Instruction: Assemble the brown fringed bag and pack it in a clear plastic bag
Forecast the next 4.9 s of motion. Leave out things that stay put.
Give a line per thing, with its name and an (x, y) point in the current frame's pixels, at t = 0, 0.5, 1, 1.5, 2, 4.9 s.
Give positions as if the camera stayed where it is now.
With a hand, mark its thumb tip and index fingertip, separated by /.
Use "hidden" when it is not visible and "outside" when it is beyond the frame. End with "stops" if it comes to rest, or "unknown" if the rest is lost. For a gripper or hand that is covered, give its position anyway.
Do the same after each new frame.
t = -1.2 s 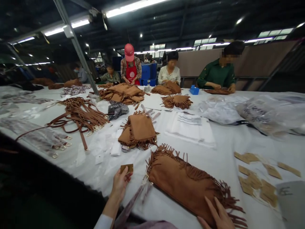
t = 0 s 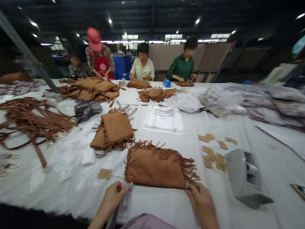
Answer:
brown fringed bag with tag and wrist strap: (156, 167) (155, 167) (156, 168) (157, 173) (151, 186) (167, 169)
left hand: (127, 187)/(122, 192) (129, 177)/(130, 183) (133, 172)/(133, 170) (127, 176)/(126, 180) (120, 188)/(124, 180) (147, 158)/(149, 148)
right hand: (185, 190)/(187, 185) (186, 188)/(186, 190) (190, 187)/(185, 195) (172, 176)/(167, 176) (168, 188)/(168, 182) unknown

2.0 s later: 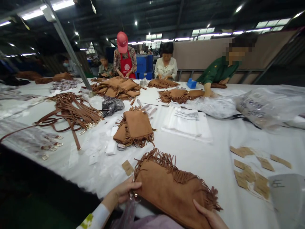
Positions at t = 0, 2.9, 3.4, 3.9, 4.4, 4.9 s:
brown fringed bag with tag and wrist strap: (172, 191) (190, 177) (186, 173) stops
left hand: (141, 184)/(144, 177) (168, 161)/(171, 151) (187, 184)/(182, 163) (147, 161)/(154, 157) (148, 183)/(149, 176) (171, 180)/(169, 182)

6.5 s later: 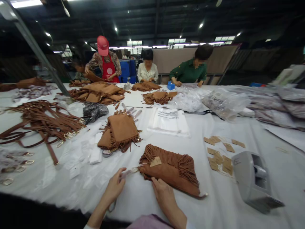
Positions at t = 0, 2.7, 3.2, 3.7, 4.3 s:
brown fringed bag with tag and wrist strap: (169, 170) hidden (167, 166) (166, 177) (167, 182)
small clear plastic sleeve: hidden hidden (134, 149) (112, 211) outside
left hand: (125, 177)/(127, 169) (149, 133)/(144, 131) (139, 149)/(139, 148) (110, 200)/(118, 198) outside/(101, 205)

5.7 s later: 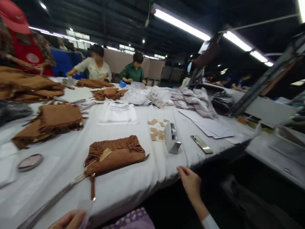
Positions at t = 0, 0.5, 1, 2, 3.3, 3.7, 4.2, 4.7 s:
small clear plastic sleeve: hidden hidden (102, 189) (93, 209) (60, 223) (77, 208) (64, 222) outside
right hand: (179, 166)/(179, 169) (199, 170)/(194, 161) (177, 164)/(176, 168) (101, 202)/(99, 207) (78, 200)/(84, 209) (83, 189)/(84, 199) (89, 175)/(92, 178) (77, 187)/(82, 188)

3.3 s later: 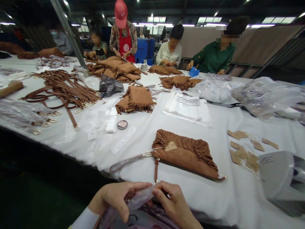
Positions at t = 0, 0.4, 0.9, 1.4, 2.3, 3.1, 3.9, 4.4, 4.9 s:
brown fringed bag with tag and wrist strap: (185, 155) (185, 155) (184, 155) (182, 158) (182, 158) (175, 162) stops
small clear plastic sleeve: (141, 198) (148, 191) (137, 191) (133, 196) (144, 186) (141, 190) (141, 195) (139, 192) (139, 195)
left hand: (123, 220)/(152, 186) (155, 204)/(148, 202) (144, 205)/(142, 200) (139, 213)/(139, 204) (148, 182)/(150, 189) (145, 181)/(147, 197) (148, 177)/(151, 184) (150, 184)/(147, 188) (149, 192)/(149, 198)
right hand: (153, 188)/(155, 198) (156, 179)/(154, 187) (155, 163)/(156, 167) (149, 172)/(150, 172) (148, 173)/(149, 177) (147, 169)/(148, 177) (149, 169)/(156, 182) (149, 170)/(155, 181) (149, 170)/(149, 178)

